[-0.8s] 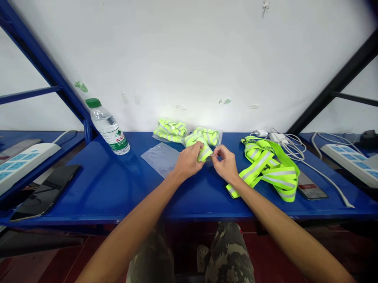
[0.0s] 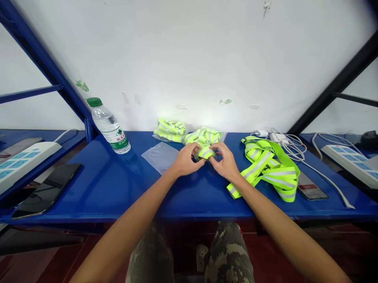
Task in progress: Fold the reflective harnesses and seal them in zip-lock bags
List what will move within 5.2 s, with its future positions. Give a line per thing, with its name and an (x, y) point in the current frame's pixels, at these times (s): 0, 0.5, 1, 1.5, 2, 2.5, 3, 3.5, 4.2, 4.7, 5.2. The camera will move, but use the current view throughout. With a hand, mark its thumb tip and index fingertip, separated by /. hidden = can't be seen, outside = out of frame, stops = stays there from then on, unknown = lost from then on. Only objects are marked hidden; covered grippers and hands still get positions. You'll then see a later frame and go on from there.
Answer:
left hand: (203, 160)/(201, 152) (195, 158)/(199, 154) (198, 151)/(199, 150) (196, 150)/(198, 153) (204, 156)/(201, 153) (191, 152)/(194, 152) (187, 153)/(190, 155) (195, 153)/(197, 154) (196, 155)/(199, 155) (194, 159)/(195, 157) (201, 157)/(203, 145)
right hand: (211, 157)/(209, 150) (212, 156)/(208, 154) (210, 150)/(207, 149) (205, 149)/(201, 150) (210, 150)/(205, 147) (207, 151)/(200, 151) (199, 153)/(196, 148) (206, 153)/(204, 151) (212, 156)/(211, 154) (209, 153)/(209, 149) (206, 152)/(209, 150)

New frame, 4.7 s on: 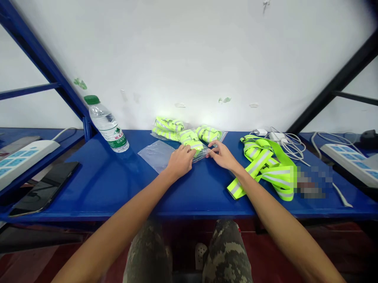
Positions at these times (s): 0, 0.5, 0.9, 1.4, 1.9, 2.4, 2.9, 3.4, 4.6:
zip-lock bag with folded yellow harness: (191, 143) (193, 144) (191, 142) (192, 143) (194, 142) (194, 143) (195, 143) (202, 141) (194, 153)
left hand: (192, 158)/(194, 156) (200, 156)/(202, 144) (192, 153)/(193, 136) (190, 154)/(192, 138) (202, 153)/(205, 142) (206, 161)/(205, 144) (206, 161)/(204, 152) (204, 153)/(207, 142) (211, 140)/(207, 130)
right hand: (207, 152)/(208, 148) (205, 151)/(208, 149) (204, 150)/(205, 148) (200, 154)/(201, 152) (206, 154)/(205, 151) (206, 152)/(206, 153) (208, 153)/(210, 149) (218, 143)/(220, 137) (211, 145)/(212, 146)

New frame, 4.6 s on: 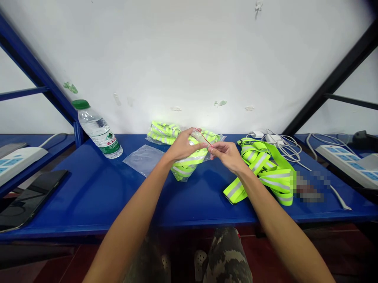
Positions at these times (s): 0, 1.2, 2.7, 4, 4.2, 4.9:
zip-lock bag with folded yellow harness: (190, 158) (189, 158) (193, 161) (195, 162) (196, 163) (198, 164)
left hand: (207, 144)/(203, 134) (198, 138)/(195, 129) (204, 142)/(199, 126) (208, 139)/(203, 132) (196, 132)/(199, 142) (204, 139)/(203, 143)
right hand: (207, 150)/(208, 151) (207, 150)/(212, 144) (207, 149)/(211, 142) (208, 147)/(215, 144) (208, 147)/(214, 142) (209, 146)/(212, 140)

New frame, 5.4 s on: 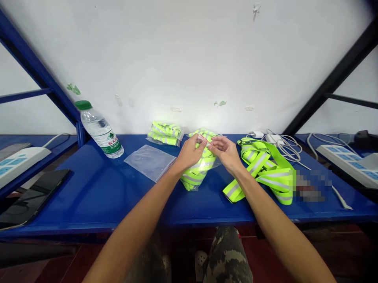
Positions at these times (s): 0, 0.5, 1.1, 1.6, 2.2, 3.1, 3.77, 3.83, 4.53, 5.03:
zip-lock bag with folded yellow harness: (198, 165) (198, 166) (197, 166) (197, 167) (193, 164) (194, 164) (204, 162) (203, 163) (205, 158) (205, 155)
left hand: (205, 142)/(206, 144) (203, 138)/(201, 147) (207, 142)/(206, 146) (206, 142)/(205, 147) (198, 137)/(197, 142) (200, 137)/(198, 143) (206, 142)/(202, 151) (207, 144)/(202, 151) (201, 139)/(201, 150) (190, 134)/(192, 143)
right hand: (207, 147)/(211, 140) (206, 148)/(210, 144) (207, 147)/(208, 149) (206, 148)/(209, 151) (207, 146)/(209, 145) (207, 147)/(209, 158) (208, 144)/(215, 155) (206, 144)/(214, 155) (218, 137)/(221, 151) (214, 138)/(214, 148)

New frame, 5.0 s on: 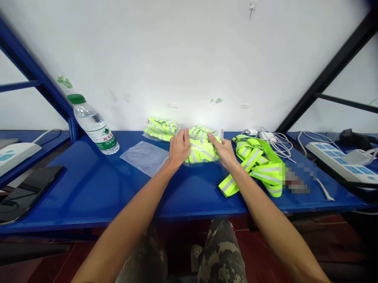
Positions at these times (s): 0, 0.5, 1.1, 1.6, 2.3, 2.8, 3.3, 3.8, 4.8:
zip-lock bag with folded yellow harness: (201, 150) (198, 149) (199, 148) (202, 122) (194, 127) stops
yellow reflective harness with black buckle: (258, 164) (258, 164) (258, 164) (258, 164) (258, 164) (239, 163) (234, 165) (213, 154) (198, 156)
left hand: (187, 130)/(189, 140) (186, 132)/(188, 141) (185, 131)/(190, 142) (180, 130)/(177, 129) (199, 147)/(196, 140) (197, 146)/(197, 141) (205, 151)/(197, 138) (180, 135)/(175, 126) (162, 124)/(159, 124)
right hand: (210, 135)/(210, 144) (202, 138)/(204, 140) (203, 138)/(204, 139) (211, 118)/(219, 118) (207, 135)/(210, 120) (211, 154)/(210, 149) (206, 151)/(201, 151) (199, 153)/(203, 142) unknown

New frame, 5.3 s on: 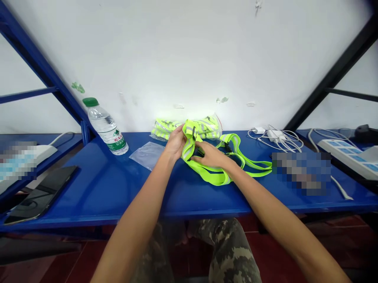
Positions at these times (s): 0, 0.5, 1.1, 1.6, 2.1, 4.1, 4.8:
yellow reflective harness with black buckle: (214, 157) (210, 153) (216, 145) (216, 146) (218, 147) (205, 146) (192, 159)
left hand: (192, 127)/(192, 126) (181, 125)/(180, 125) (166, 124)/(164, 119) (193, 135)/(185, 124) (177, 123)/(177, 123) (161, 112)/(174, 126) (142, 118)/(151, 130)
right hand: (193, 157)/(189, 146) (206, 140)/(209, 138) (261, 116)/(261, 116) (265, 116)/(255, 116) (263, 116)/(260, 121) (239, 126)/(242, 128) (212, 164)/(203, 160)

